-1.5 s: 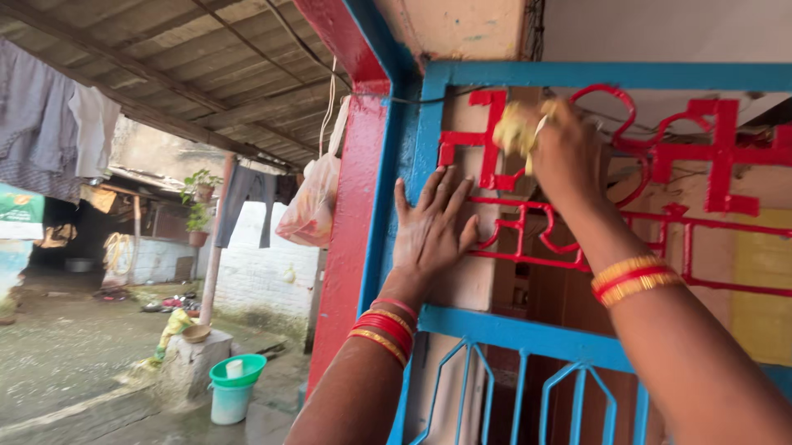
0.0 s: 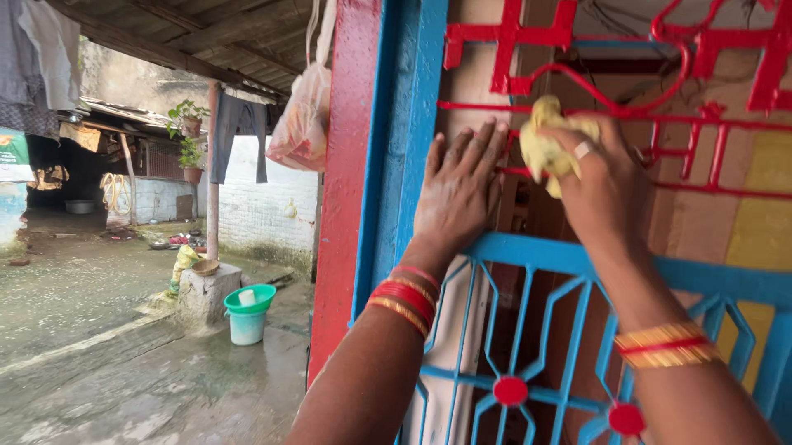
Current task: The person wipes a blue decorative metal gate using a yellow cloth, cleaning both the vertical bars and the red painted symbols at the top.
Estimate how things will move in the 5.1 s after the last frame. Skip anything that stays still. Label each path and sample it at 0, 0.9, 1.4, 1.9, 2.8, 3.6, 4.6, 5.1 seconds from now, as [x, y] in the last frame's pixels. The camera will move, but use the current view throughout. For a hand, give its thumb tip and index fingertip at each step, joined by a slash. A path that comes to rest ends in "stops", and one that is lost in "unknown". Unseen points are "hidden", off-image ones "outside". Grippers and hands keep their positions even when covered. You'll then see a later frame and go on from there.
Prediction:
yellow cloth: [548, 145] [608, 168] [685, 173] [709, 190] outside [790, 275] [704, 291] [677, 288]
left hand: [500, 176]/[501, 121] [485, 189]/[500, 129] [631, 179]/[629, 128] [673, 205]/[674, 144] [693, 229]/[705, 171] [731, 268]/[705, 254] [603, 295]/[598, 240] [562, 289]/[557, 233]
right hand: [569, 167]/[544, 130] [625, 195]/[597, 156] [716, 198]/[676, 157] [726, 218]/[710, 179] outside outside [722, 322]/[703, 282] [687, 316]/[674, 272]

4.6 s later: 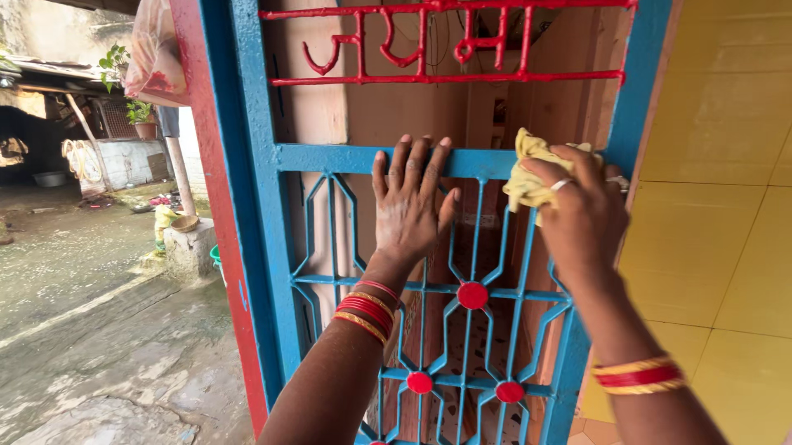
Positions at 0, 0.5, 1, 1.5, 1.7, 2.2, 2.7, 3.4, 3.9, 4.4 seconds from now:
yellow cloth: [540, 176] [507, 176] [486, 160] [372, 163] [307, 189] [303, 258] [298, 282] [360, 215] [364, 258] [385, 201]
left hand: [455, 192]/[442, 139] [420, 192]/[408, 138] [366, 199]/[355, 147] [315, 213]/[281, 172] [304, 223]/[269, 183] [298, 270]/[280, 239] [293, 277]/[278, 248] [323, 282]/[313, 242] [342, 285]/[336, 253] [337, 287]/[341, 263]
right hand: [558, 203]/[534, 167] [520, 201]/[499, 160] [480, 183]/[469, 149] [384, 184]/[353, 159] [321, 197]/[296, 187] [315, 270]/[296, 261] [316, 298]/[284, 278] [376, 245]/[356, 211] [377, 280]/[360, 250] [401, 230]/[388, 195]

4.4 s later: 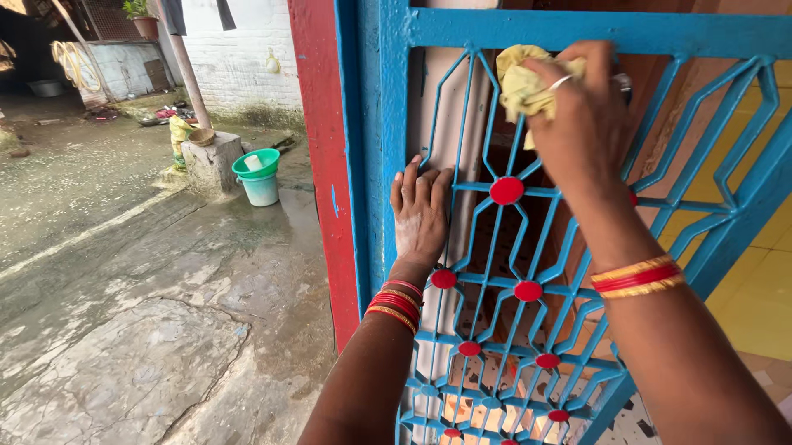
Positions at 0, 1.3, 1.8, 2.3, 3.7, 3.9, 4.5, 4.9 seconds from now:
yellow cloth: [527, 84] [542, 168] [629, 96] [592, 174] [644, 222] [715, 143] [670, 134] [734, 145]
left hand: [443, 192]/[449, 166] [489, 167]/[508, 130] [483, 166]/[508, 126] [581, 144]/[607, 101] [676, 182]/[656, 105] [678, 175]/[644, 100] [663, 182]/[649, 120] [734, 183]/[726, 114]
right hand: [540, 121]/[536, 75] [551, 185]/[544, 144] [628, 139]/[642, 86] [592, 214]/[587, 186] [630, 221]/[639, 195] [695, 172]/[726, 126] [658, 161]/[679, 119] [709, 177]/[738, 129]

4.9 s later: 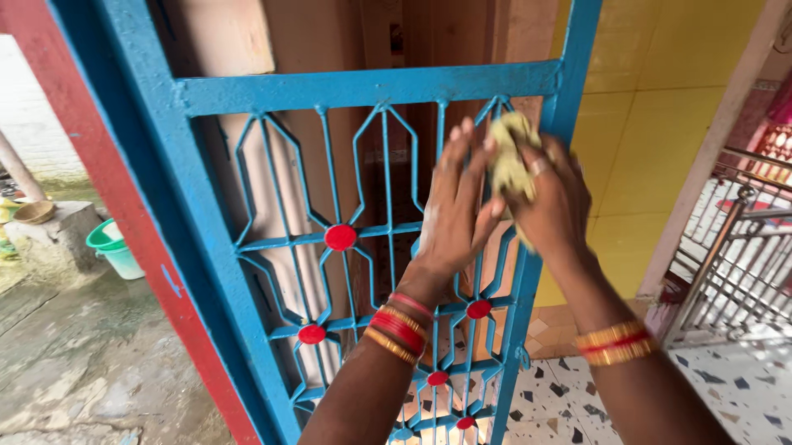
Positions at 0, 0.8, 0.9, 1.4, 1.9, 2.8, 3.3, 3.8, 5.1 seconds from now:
yellow cloth: [514, 161] [519, 236] [541, 172] [523, 139] [535, 178] [531, 203] [522, 217] [504, 305] [507, 323]
left hand: [507, 202]/[490, 141] [521, 197]/[509, 138] [530, 206]/[516, 144] [534, 194]/[510, 129] [535, 196]/[510, 132] [537, 202]/[511, 144] [519, 229]/[501, 178] [479, 283]/[472, 242] [412, 260]/[425, 229]
right hand: [505, 190]/[512, 148] [503, 233]/[517, 197] [522, 199]/[548, 170] [521, 148]/[540, 109] [523, 185]/[539, 137] [527, 225]/[536, 195] [519, 234]/[519, 211] [502, 316]/[507, 274] [508, 292]/[515, 282]

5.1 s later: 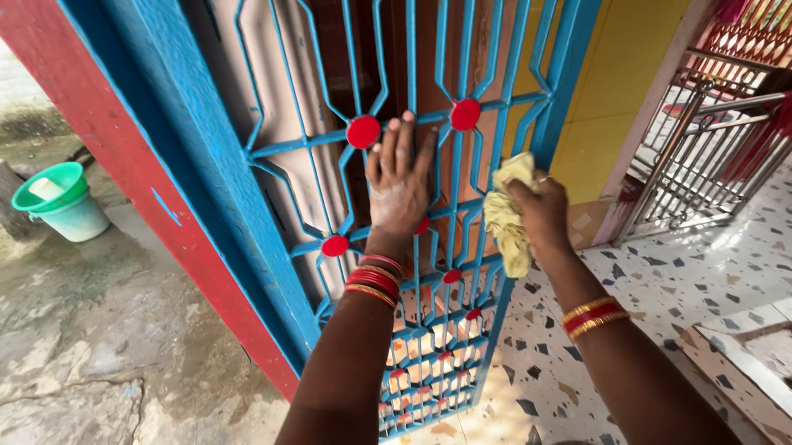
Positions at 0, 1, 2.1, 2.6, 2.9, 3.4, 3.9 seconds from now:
yellow cloth: [509, 213] [459, 187] [433, 164] [437, 230] [403, 176] [404, 197] [385, 226]
left hand: [418, 162]/[430, 127] [418, 189]/[425, 164] [404, 194]/[378, 155] [406, 224]/[387, 184] [339, 206]/[315, 173] [331, 214]/[301, 176] [332, 218]/[305, 178]
right hand: [509, 183]/[513, 176] [458, 194]/[463, 150] [434, 183]/[428, 154] [421, 216]/[427, 192] [404, 164]/[437, 111] [400, 191]/[425, 151] [388, 234]/[384, 199]

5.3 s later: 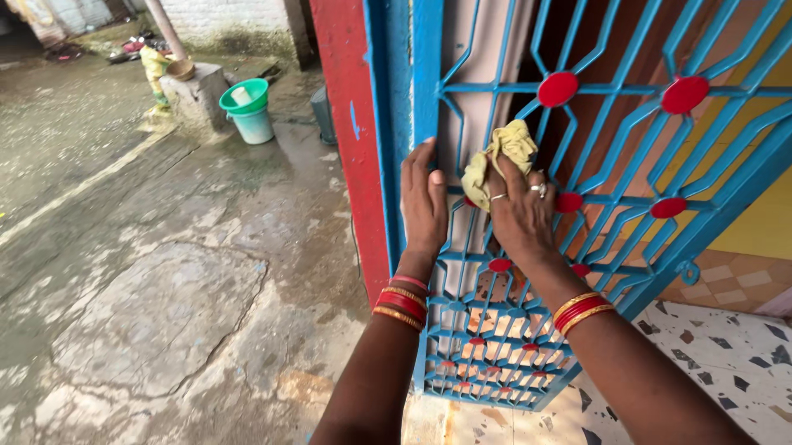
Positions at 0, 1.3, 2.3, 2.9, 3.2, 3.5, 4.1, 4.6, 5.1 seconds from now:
yellow cloth: [497, 161] [483, 260] [469, 285] [514, 242] [512, 255] [531, 249] [568, 234] [535, 272] [596, 235]
left hand: [436, 169]/[431, 141] [444, 237]/[447, 215] [442, 253]/[451, 233] [479, 234]/[481, 206] [498, 242]/[495, 229] [499, 252]/[497, 260] [535, 235]/[523, 214] [521, 235]/[518, 236] [526, 241]/[522, 223]
right hand: [495, 195]/[493, 164] [493, 265]/[493, 229] [476, 286]/[464, 255] [530, 257]/[525, 222] [512, 280]/[520, 273] [529, 265]/[553, 239] [559, 253]/[585, 210] [546, 296]/[551, 266] [598, 251]/[605, 221]

